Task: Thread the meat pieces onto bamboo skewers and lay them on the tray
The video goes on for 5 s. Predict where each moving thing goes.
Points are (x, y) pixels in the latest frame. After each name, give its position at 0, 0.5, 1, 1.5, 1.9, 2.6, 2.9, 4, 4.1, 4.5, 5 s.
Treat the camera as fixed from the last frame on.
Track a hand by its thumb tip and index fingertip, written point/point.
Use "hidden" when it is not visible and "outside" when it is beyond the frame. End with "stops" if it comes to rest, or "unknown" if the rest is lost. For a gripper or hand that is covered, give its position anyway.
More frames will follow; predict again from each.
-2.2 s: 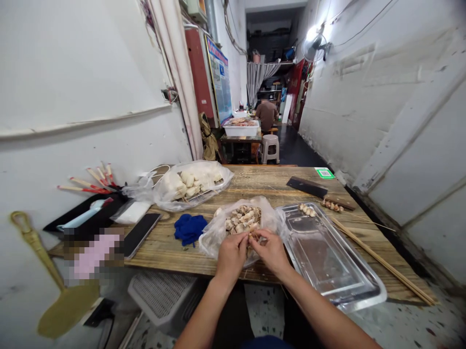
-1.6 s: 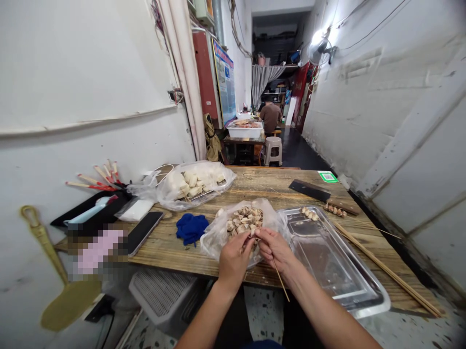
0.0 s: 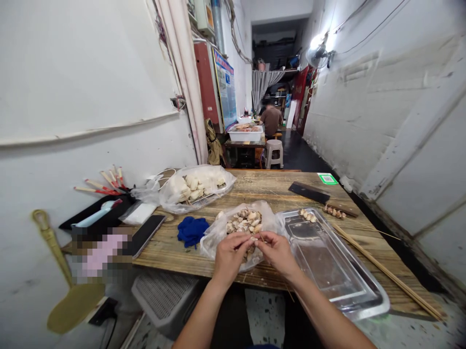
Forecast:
left hand: (251, 242)/(253, 235) (240, 236)/(243, 229) (251, 244)/(255, 239) (241, 237)/(240, 224) (249, 238)/(251, 232) (243, 233)/(243, 229) (243, 232)/(243, 228) (246, 231)/(245, 229) stops
right hand: (255, 241)/(253, 238) (254, 244)/(254, 242) (255, 243)/(251, 240) (256, 241)/(253, 239) (256, 243)/(250, 243) (263, 264)/(258, 272) (263, 264)/(258, 273) (264, 262)/(259, 275) stops

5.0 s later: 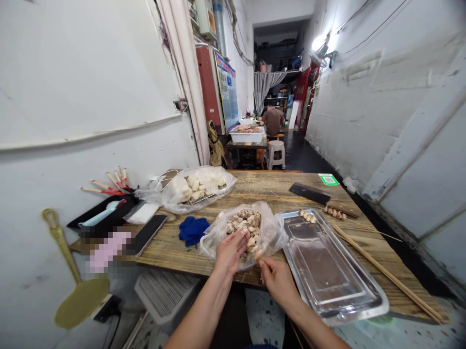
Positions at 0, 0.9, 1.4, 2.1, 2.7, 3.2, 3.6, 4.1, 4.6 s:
bamboo skewer loaded with meat: (257, 253) (247, 247) (246, 246) (250, 241) (250, 252) (256, 246) (261, 252) (254, 258) (255, 257)
left hand: (245, 231)/(245, 230) (239, 222)/(244, 222) (240, 222)/(246, 223) (240, 228)/(247, 224) (244, 230)/(248, 234) (252, 227)/(255, 230) (258, 240)/(263, 240) (253, 244)/(259, 248) (254, 244)/(260, 248)
right hand: (261, 263)/(260, 277) (249, 256)/(244, 270) (248, 258)/(239, 262) (252, 252)/(245, 260) (253, 266)/(245, 275) (261, 262)/(251, 268) (262, 260)/(252, 263) (256, 271)/(246, 268) (257, 272)/(246, 265)

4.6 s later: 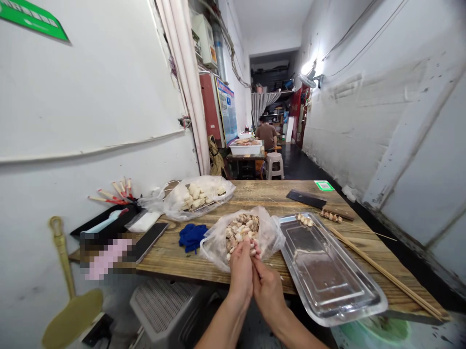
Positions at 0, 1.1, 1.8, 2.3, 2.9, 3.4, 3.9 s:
bamboo skewer loaded with meat: (252, 252) (256, 255) (256, 254) (261, 260) (252, 252) (251, 253) (253, 250)
left hand: (250, 239)/(256, 245) (256, 244)/(262, 249) (254, 243)/(261, 247) (261, 249)/(266, 261) (242, 237)/(251, 236) (246, 233)/(252, 236) (240, 234)/(248, 233)
right hand: (253, 266)/(243, 261) (255, 263)/(247, 258) (258, 262)/(250, 258) (260, 262)/(251, 261) (258, 272)/(252, 283) (255, 274)/(246, 279) (260, 271)/(252, 281)

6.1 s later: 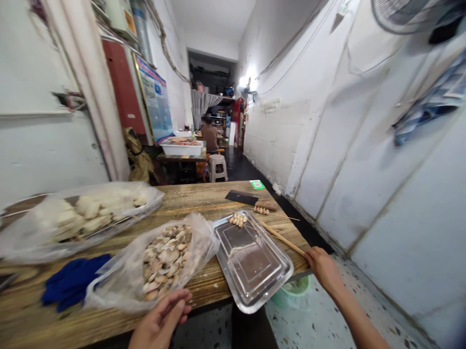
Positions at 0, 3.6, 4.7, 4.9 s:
thin bamboo skewer: hidden (211, 299) (172, 274) (174, 276)
pale meat chunk: hidden (161, 262) (163, 285) (167, 284)
right hand: (308, 254)/(306, 259) (213, 332)/(206, 314) (171, 285)/(163, 281) (172, 283)/(164, 279)

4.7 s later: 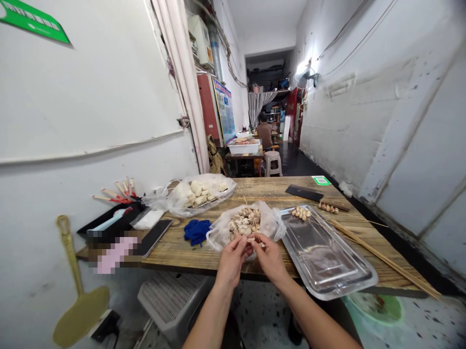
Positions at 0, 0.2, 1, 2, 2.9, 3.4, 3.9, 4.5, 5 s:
thin bamboo skewer: (254, 235) (255, 237) (266, 251) (263, 266) (266, 272) (269, 273) (269, 271) stops
pale meat chunk: (249, 240) (251, 241) (260, 247) (244, 241) (250, 240) stops
left hand: (246, 238)/(251, 236) (249, 239)/(254, 235) (260, 240)/(259, 242) (245, 237)/(244, 233) (252, 242)/(252, 234) (253, 239)/(251, 234) (252, 239)/(247, 238) (254, 242)/(252, 241) (255, 241)/(252, 242)
right hand: (254, 242)/(248, 238) (255, 241)/(249, 237) (265, 252)/(261, 246) (265, 273)/(257, 268) (268, 277)/(260, 268) (270, 277)/(262, 266) (270, 275)/(262, 265) (269, 272)/(263, 259) (267, 264)/(259, 255)

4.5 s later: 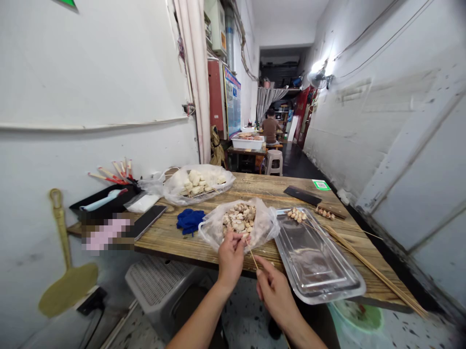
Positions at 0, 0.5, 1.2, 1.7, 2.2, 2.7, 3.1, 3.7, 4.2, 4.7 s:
thin bamboo skewer: (258, 269) (259, 267) (262, 271) (264, 277) (273, 286) (283, 287) (281, 285) (261, 277) (262, 275) hidden
pale meat chunk: (242, 238) (243, 238) (243, 239) (244, 240) (258, 248) (274, 261) (272, 261) (247, 244) (248, 244) hidden
left hand: (246, 239)/(244, 237) (246, 237)/(243, 238) (248, 238)/(245, 239) (248, 239)/(246, 240) (259, 253)/(259, 252) (248, 231)/(252, 230) (249, 224)/(251, 224) (238, 228)/(238, 226) (240, 228)/(240, 224) (247, 235)/(246, 225)
right hand: (257, 270)/(252, 257) (256, 262)/(249, 252) (257, 262)/(249, 259) (257, 260)/(250, 269) (261, 251)/(257, 264) (275, 267)/(267, 274) (273, 267)/(266, 274) (249, 249)/(246, 260) (251, 249)/(247, 259) unknown

